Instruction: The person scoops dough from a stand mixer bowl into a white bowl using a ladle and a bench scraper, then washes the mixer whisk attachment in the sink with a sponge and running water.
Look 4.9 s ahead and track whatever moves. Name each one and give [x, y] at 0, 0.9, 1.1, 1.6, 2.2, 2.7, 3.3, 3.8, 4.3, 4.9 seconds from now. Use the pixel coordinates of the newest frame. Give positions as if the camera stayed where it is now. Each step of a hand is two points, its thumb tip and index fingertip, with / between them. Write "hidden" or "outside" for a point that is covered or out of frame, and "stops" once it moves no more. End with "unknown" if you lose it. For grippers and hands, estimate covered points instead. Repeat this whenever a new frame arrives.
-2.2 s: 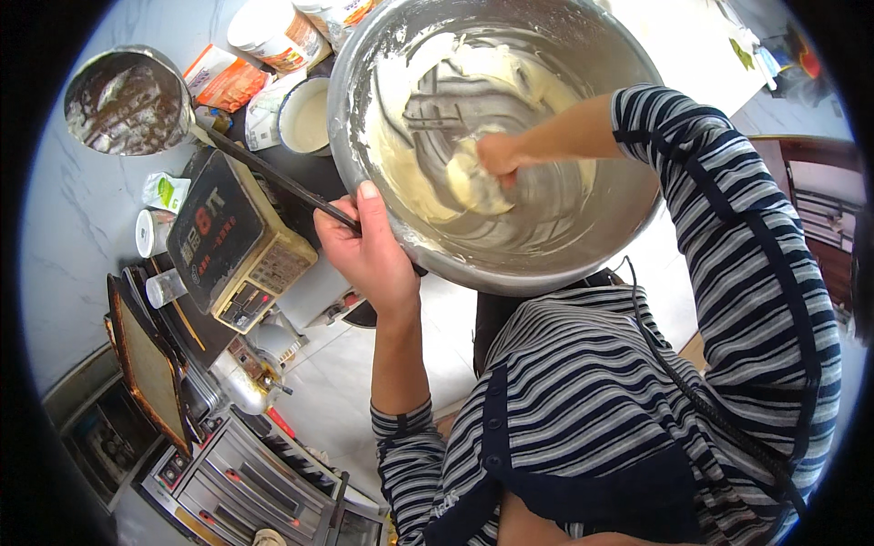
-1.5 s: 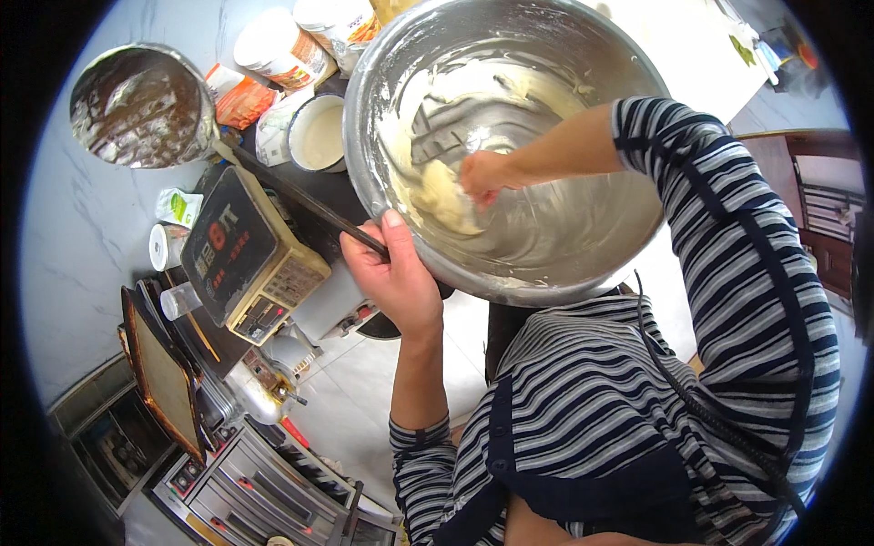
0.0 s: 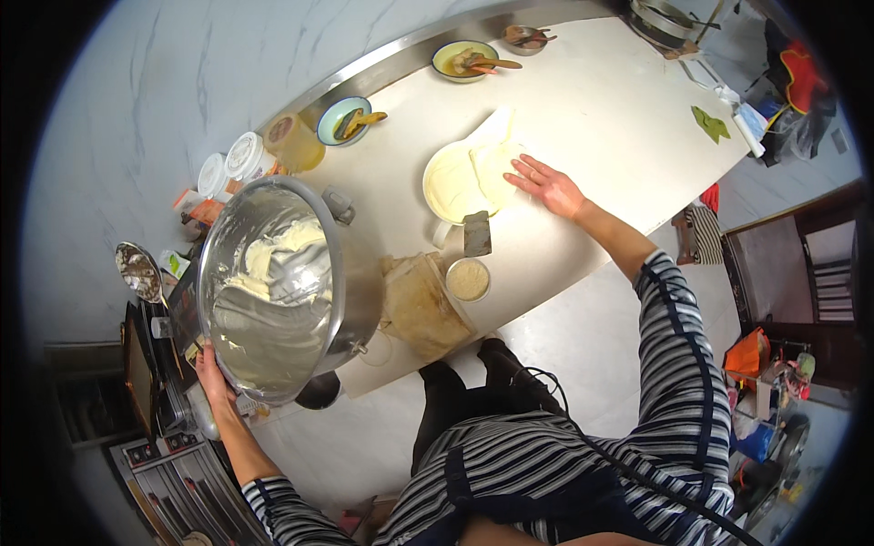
long-handled metal ladle: [161, 300] [170, 340] [158, 319] [162, 285] [160, 294] [171, 292] [175, 292] [176, 292] [172, 278] [168, 313]
round clear plastic scraper: [497, 171] [286, 214] [341, 269] [364, 292] [342, 303] [313, 308] [318, 298] [309, 287] [289, 271] [356, 106]
left hand: [206, 341]/[213, 339] [223, 359]/[237, 368] [214, 339]/[227, 347] [227, 325]/[232, 336] [224, 338]/[232, 347] [233, 348]/[238, 358] [228, 349]/[235, 362] [233, 348]/[234, 360] [231, 338]/[231, 353] [225, 363]/[237, 373]
right hand: [533, 184]/[505, 173] [313, 172]/[307, 175] [341, 263]/[347, 259] [375, 284]/[378, 284] [352, 298]/[353, 303] [328, 306]/[328, 309] [335, 298]/[333, 302] [325, 290]/[324, 292] [295, 275]/[297, 279] [380, 85]/[378, 87]

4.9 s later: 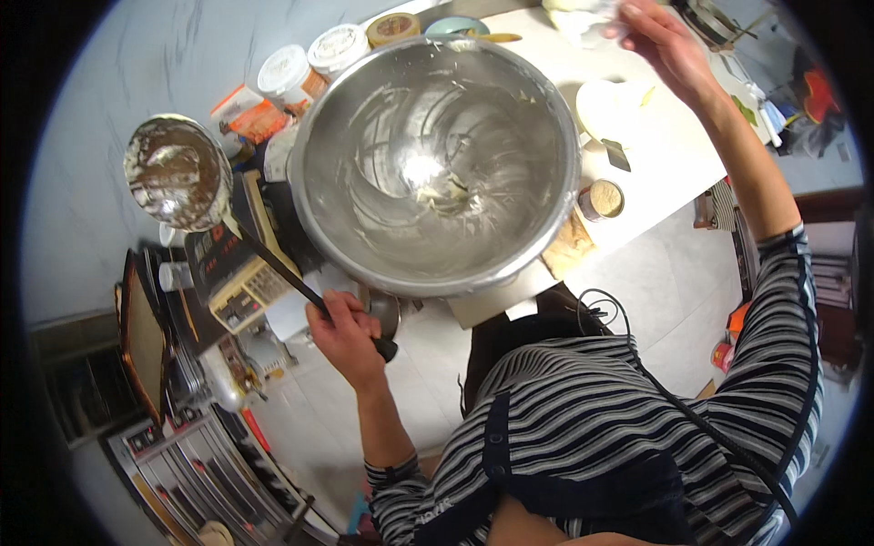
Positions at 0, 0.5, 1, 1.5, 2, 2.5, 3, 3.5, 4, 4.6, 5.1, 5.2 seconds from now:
long-handled metal ladle: [229, 221] [303, 254] [410, 203] [255, 280] [214, 183] [222, 150] [288, 187] [241, 180] [236, 193] [258, 197] [250, 214] [280, 189]
round clear plastic scraper: [584, 16] [597, 93] [588, 144] [638, 97] [459, 140] [476, 152] [439, 235] [405, 195] [410, 199] [392, 138] outside [622, 1]
left hand: [328, 291]/[343, 306] [411, 334]/[431, 349] [472, 304]/[487, 322] [379, 317]/[385, 330] [314, 226]/[317, 243] [316, 215]/[323, 236] [391, 280]/[389, 300] [348, 252]/[347, 272] [343, 252]/[342, 272] [368, 263]/[360, 287] [349, 313]/[355, 322] [362, 326]/[367, 334]
right hand: [628, 13]/[611, 11] [651, 99]/[641, 84] [653, 157]/[641, 142] [694, 117]/[683, 108] [467, 144]/[470, 143] [478, 153]/[469, 151] [440, 231]/[440, 232] [398, 196]/[398, 205] [398, 201]/[399, 208] [388, 147]/[382, 156] outside [659, 36]/[644, 18]

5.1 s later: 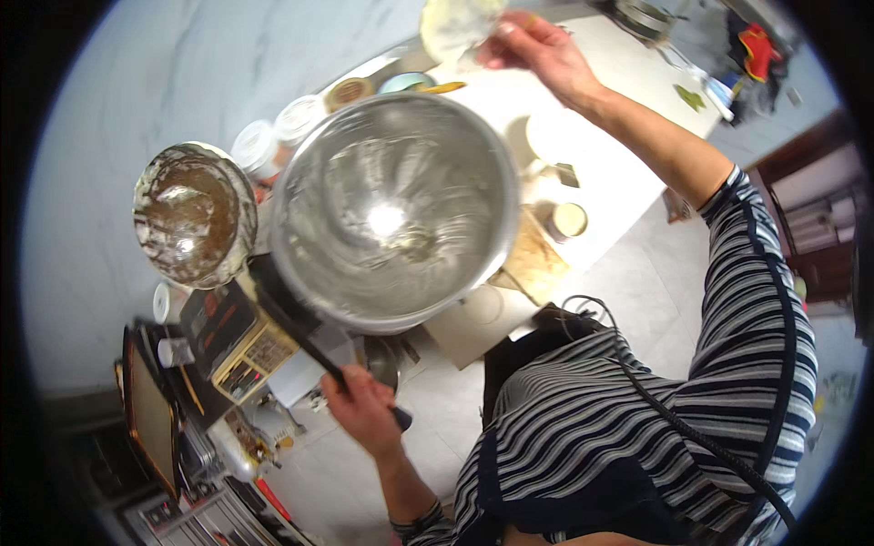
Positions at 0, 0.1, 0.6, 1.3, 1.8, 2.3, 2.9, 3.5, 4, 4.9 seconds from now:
long-handled metal ladle: [246, 284] [273, 258] [451, 237] [453, 257] [427, 276] [418, 272] [446, 251] stops
round clear plastic scraper: [460, 27] [553, 27] [555, 155] [577, 145] [553, 187] [564, 159] [466, 98] [402, 227] stops
white long-spouted plastic pitcher: [557, 136] [557, 136] [557, 136] [557, 136] [557, 136] [557, 136] [557, 136] [557, 136] [563, 137] [629, 162]
long flat metal spatula: [565, 175] [565, 175] [565, 175] [565, 175] [565, 175] [565, 175] [565, 175] [565, 175] [575, 174] [654, 115]
left hand: [350, 366]/[357, 373] [365, 375]/[370, 381] [416, 342]/[419, 335] [425, 292]/[440, 282] [399, 295]/[420, 287] [384, 302]/[408, 285] [500, 300]/[528, 300] [519, 214]/[503, 203] [536, 171]/[535, 172] [577, 190]/[574, 180]
right hand: [508, 35]/[489, 34] [586, 54]/[571, 40] [604, 163]/[588, 147] [631, 142]/[619, 139] [611, 180]/[602, 174] [620, 163]/[608, 150] [569, 67]/[554, 69] [616, 153]/[613, 161] [570, 171]/[558, 178] [679, 113]/[651, 109]

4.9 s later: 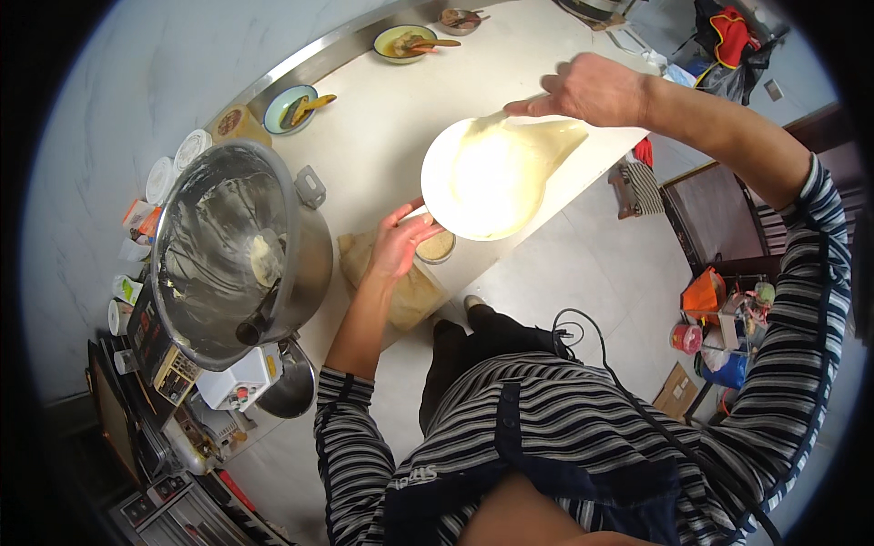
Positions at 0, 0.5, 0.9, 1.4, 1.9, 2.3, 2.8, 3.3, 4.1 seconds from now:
white long-spouted plastic pitcher: [485, 177] [492, 174] [465, 162] [477, 173] [485, 179] [484, 182] [493, 177] [497, 170] [501, 97]
long flat metal spatula: [503, 116] [549, 213] [537, 210] [577, 222] stops
left hand: [425, 214]/[430, 200] [457, 219]/[451, 207] [437, 219]/[434, 207] [442, 238]/[435, 218] [453, 240]/[449, 221] [455, 241]/[452, 223] [460, 235]/[456, 219] [459, 229]/[457, 216] [451, 174]/[461, 186]
right hand: [558, 106]/[512, 106] [564, 211]/[547, 201] [562, 207]/[542, 201] [564, 178]/[556, 161] [496, 177]/[493, 169] [494, 181]/[488, 175] [505, 168]/[493, 168] [522, 161]/[503, 159] [640, 130]/[643, 108]

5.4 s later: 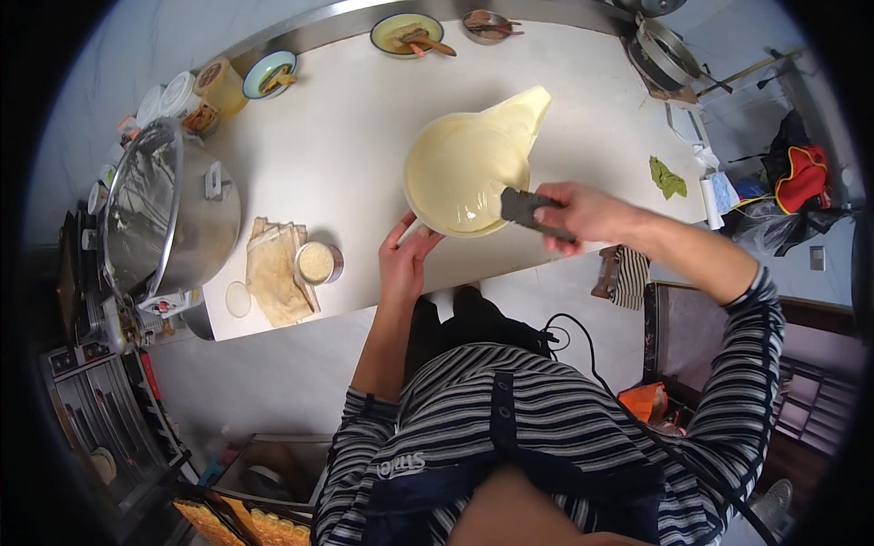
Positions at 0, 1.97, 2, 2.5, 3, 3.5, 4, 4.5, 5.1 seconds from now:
white long-spouted plastic pitcher: [467, 172] [408, 180] [411, 184] [412, 208] [350, 160] [324, 151] [317, 152] [298, 160] [278, 161]
long flat metal spatula: [523, 209] [411, 192] [402, 191] [455, 235] [405, 163] [379, 198] [361, 173] [444, 151] [424, 136]
left hand: [419, 231]/[417, 212] [360, 219]/[365, 204] [360, 222]/[366, 206] [361, 245]/[370, 231] [326, 216]/[328, 213] [305, 205]/[306, 211] [296, 214]/[289, 234] [279, 221]/[277, 222] [251, 223]/[251, 234]
right hand: [545, 216]/[543, 221] [586, 181]/[522, 157] [580, 165]/[512, 149] [522, 222]/[507, 221] [483, 197]/[466, 168] [446, 229]/[422, 204] [414, 174]/[406, 188] [505, 164]/[489, 163] [477, 175]/[458, 156]

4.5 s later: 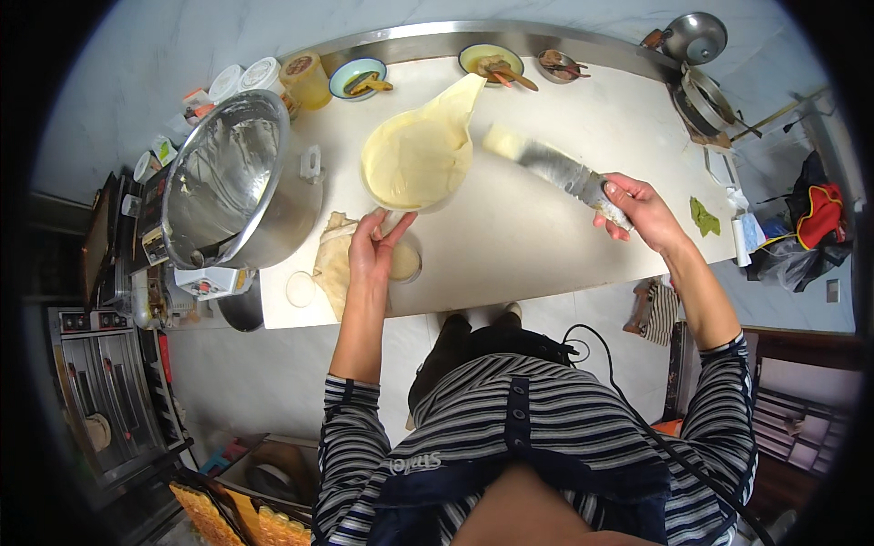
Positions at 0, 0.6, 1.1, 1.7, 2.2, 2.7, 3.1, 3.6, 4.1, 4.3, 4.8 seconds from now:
white long-spouted plastic pitcher: [417, 158] [397, 156] [388, 142] [393, 160] [387, 157] [390, 140] stops
long flat metal spatula: [563, 172] [531, 158] [481, 180] [434, 151] [488, 123] [427, 161] [390, 186] [390, 186] hidden hidden hidden
green cloth: [703, 217] [703, 217] [703, 217] [703, 217] [703, 217] [703, 217] [703, 217] [679, 243] [564, 210] [465, 258] [476, 177]
left hand: [380, 214]/[377, 215] [350, 212]/[348, 222] [329, 200]/[334, 216] [353, 208]/[354, 210] [351, 207]/[350, 211] [348, 202]/[350, 197] [325, 243]/[312, 237] [397, 294]/[381, 285] [429, 389]/[418, 384] [424, 436]/[415, 433] [487, 514]/[486, 514]
right hand: [603, 189]/[587, 188] [577, 197]/[561, 179] [537, 206]/[516, 202] [477, 188]/[470, 164] [534, 171]/[524, 149] [414, 186]/[416, 186] [559, 188]/[566, 170] [690, 243]/[685, 248] [566, 212]/[558, 199] [478, 233]/[460, 226] [475, 151]/[467, 147]

